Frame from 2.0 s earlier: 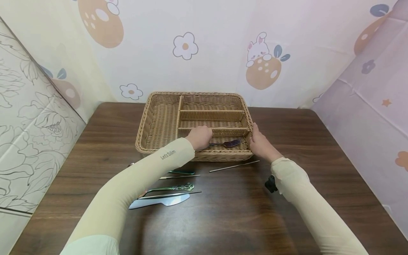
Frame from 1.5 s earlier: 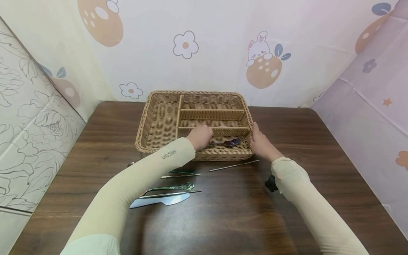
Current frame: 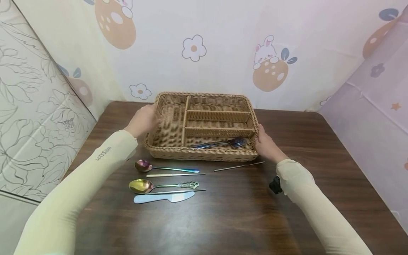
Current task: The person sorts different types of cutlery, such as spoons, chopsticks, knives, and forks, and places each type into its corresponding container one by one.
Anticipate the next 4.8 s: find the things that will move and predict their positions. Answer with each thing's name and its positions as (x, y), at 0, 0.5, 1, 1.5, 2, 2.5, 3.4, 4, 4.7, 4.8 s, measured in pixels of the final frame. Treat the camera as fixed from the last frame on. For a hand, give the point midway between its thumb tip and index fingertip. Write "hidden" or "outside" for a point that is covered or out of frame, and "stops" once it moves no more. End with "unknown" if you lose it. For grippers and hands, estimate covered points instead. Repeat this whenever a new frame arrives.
silver metal chopstick: (240, 166) (240, 166) (240, 166) (240, 166) (238, 166) (239, 166) (238, 167) (235, 161) (230, 154) (229, 154)
left hand: (164, 114) (157, 119) (156, 120) (156, 121) (155, 122) (155, 123) (155, 122) (156, 121) (192, 121) (201, 127)
right hand: (265, 130) (264, 129) (260, 135) (240, 161) (239, 166) (244, 167) (243, 167) (238, 159) (233, 153) (232, 152)

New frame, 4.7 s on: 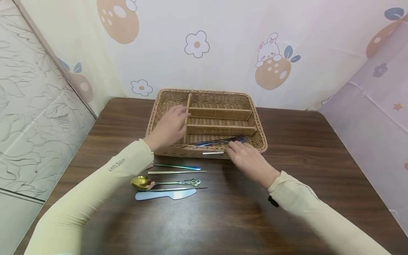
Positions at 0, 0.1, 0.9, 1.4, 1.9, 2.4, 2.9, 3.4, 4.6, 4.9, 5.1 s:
silver metal chopstick: (232, 152) (231, 152) (221, 148) (225, 140) (224, 127) (221, 118) (219, 114) (215, 114) (213, 125) stops
left hand: (194, 119) (204, 125) (222, 152) (216, 141) (214, 131) (213, 122) (213, 115) (210, 113) (208, 120) stops
right hand: (235, 151) (235, 151) (230, 148) (234, 138) (261, 128) (267, 128) stops

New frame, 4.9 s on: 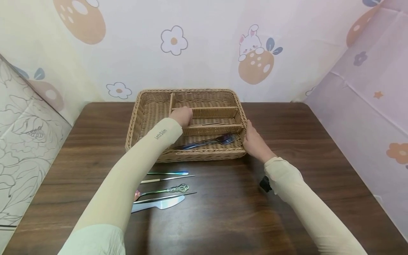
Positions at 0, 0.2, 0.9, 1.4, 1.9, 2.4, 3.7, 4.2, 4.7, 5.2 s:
left hand: (192, 121) (192, 122) (192, 121) (192, 108) (172, 112) (149, 114) (139, 117) stops

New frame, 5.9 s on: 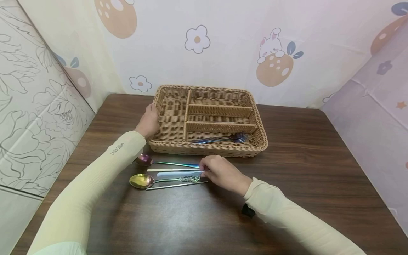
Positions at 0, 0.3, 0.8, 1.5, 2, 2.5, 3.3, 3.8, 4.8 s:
light blue knife: (187, 174) (194, 166) (204, 155) (207, 150) (210, 150) (206, 146) (174, 110) (170, 111) (173, 122)
left hand: (158, 111) (158, 112) (159, 112) (206, 125) (218, 151) (215, 146) (182, 108) (176, 109) (179, 122)
right hand: (207, 175) (214, 167) (223, 157) (228, 152) (228, 151) (229, 141) (269, 123) (268, 124) (270, 126)

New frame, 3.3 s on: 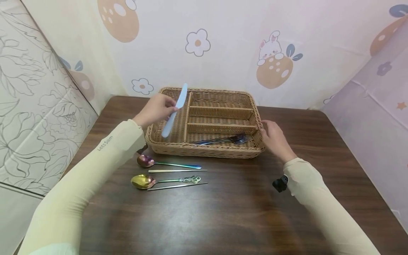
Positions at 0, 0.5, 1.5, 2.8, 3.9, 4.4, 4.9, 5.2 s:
light blue knife: (175, 111) (171, 112) (175, 124) (174, 128) stops
left hand: (183, 109) (177, 111) (179, 124) (176, 123) (162, 112) stops
right hand: (269, 124) (268, 125) (270, 127) (270, 128) (246, 128) (214, 159) (202, 185) (201, 186)

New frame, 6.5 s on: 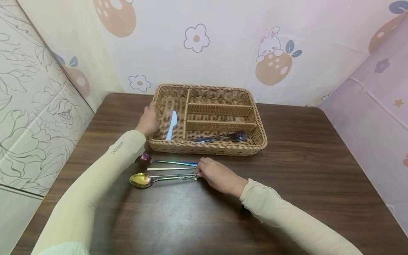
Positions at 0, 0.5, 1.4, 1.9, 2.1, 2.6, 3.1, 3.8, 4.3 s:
silver metal chopstick: (180, 176) (186, 161) (203, 149) (206, 148) (207, 146) (209, 145) (209, 140) (208, 134) (214, 111)
left hand: (158, 110) (157, 110) (171, 104) (213, 131) (216, 142) (213, 146) (210, 141) (209, 135) (216, 112)
right hand: (204, 175) (216, 162) (228, 151) (229, 148) (230, 147) (230, 145) (247, 127) (268, 123) (267, 124)

